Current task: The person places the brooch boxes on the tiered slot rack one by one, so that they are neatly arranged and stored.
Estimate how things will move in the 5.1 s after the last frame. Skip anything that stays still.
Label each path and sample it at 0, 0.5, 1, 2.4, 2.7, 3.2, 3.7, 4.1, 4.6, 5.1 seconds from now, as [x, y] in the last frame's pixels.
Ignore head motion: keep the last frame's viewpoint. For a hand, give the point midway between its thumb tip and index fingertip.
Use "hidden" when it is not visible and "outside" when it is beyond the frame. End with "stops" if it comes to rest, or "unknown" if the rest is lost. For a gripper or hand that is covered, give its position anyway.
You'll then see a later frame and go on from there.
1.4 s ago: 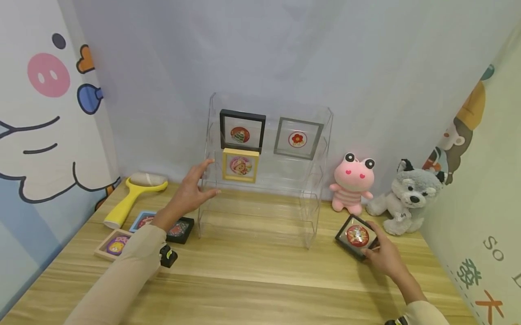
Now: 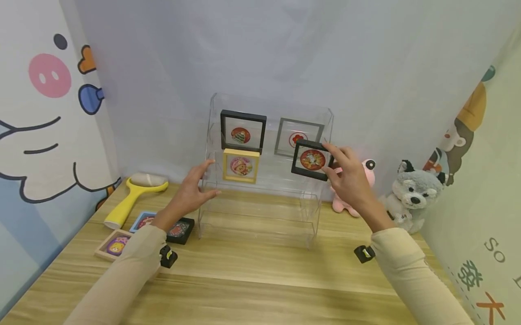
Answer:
medium black brooch box with red badge: [313, 160] [288, 160] [289, 171] stops
left hand: [216, 175] [217, 175] [217, 175] [217, 176] [217, 175] [207, 170] [189, 203] [186, 222] [186, 225] [189, 220]
right hand: [316, 157] [291, 154] [295, 160] [305, 209] [301, 215] stops

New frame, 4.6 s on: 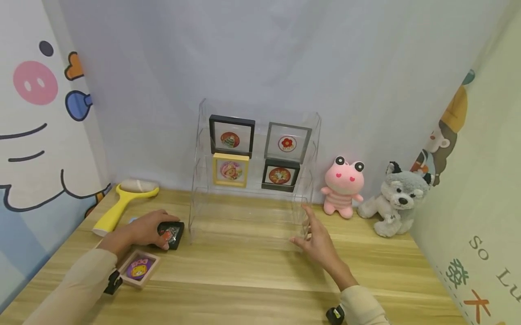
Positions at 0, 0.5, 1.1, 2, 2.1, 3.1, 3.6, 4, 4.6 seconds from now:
small black brooch box: [169, 235] [170, 231] [168, 230] [167, 224] [167, 223] [203, 199] [224, 192] [227, 196] [227, 201]
left hand: [177, 230] [180, 225] [173, 218] [168, 213] [168, 211] [202, 192] [223, 185] [226, 189] [226, 194]

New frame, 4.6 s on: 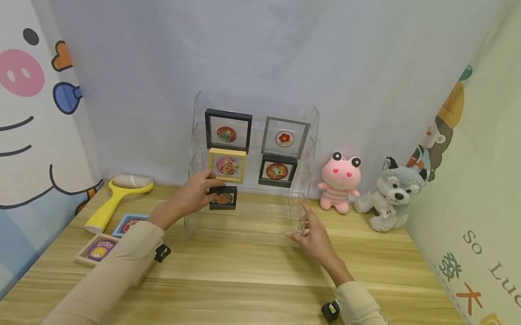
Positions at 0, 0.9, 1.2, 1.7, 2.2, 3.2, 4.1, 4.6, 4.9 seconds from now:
light blue brooch box: [132, 226] [132, 226] [132, 226] [135, 225] [137, 224] [137, 223] [141, 220] stops
left hand: [222, 190] [179, 182] [162, 201] [148, 215] [142, 221] [144, 221] [149, 219] [147, 214] [144, 213]

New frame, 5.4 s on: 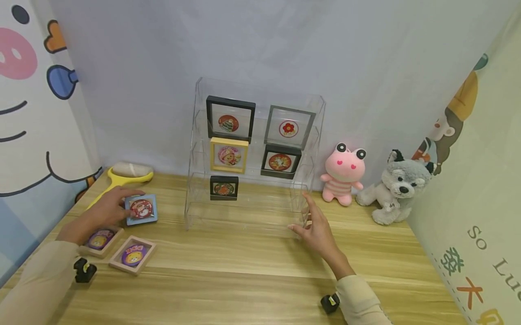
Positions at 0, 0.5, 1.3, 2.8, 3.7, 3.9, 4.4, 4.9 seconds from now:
light blue brooch box: [142, 209] [142, 205] [163, 197] [275, 189] [276, 195] stops
left hand: [144, 202] [144, 196] [164, 191] [271, 182] [272, 186] [269, 185] [214, 178] [163, 211]

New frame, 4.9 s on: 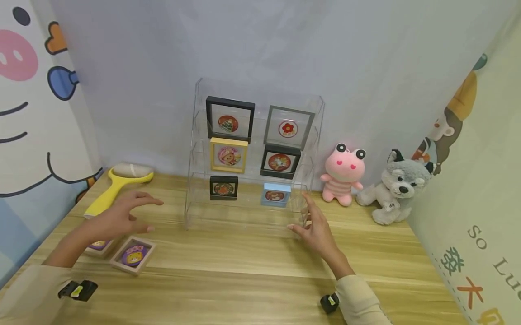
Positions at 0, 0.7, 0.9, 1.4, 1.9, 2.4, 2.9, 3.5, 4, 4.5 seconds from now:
pale pink brooch box with purple badge: [133, 255] [137, 253] [136, 254] [138, 252] [148, 240] [150, 239] [170, 228] [218, 208] [222, 215] [220, 217]
left hand: [163, 211] [147, 246] [146, 248] [146, 249] [156, 235] [154, 229] [172, 216] [216, 201] [224, 209] [219, 209]

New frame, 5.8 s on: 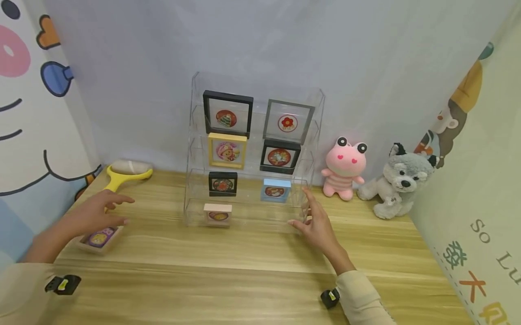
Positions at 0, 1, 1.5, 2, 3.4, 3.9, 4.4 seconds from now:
beige brooch box with purple badge: [100, 237] [101, 236] [102, 235] [103, 237] [229, 212] [266, 212] [271, 215]
left hand: [138, 208] [114, 230] [115, 230] [114, 226] [226, 205] [262, 206] [267, 207]

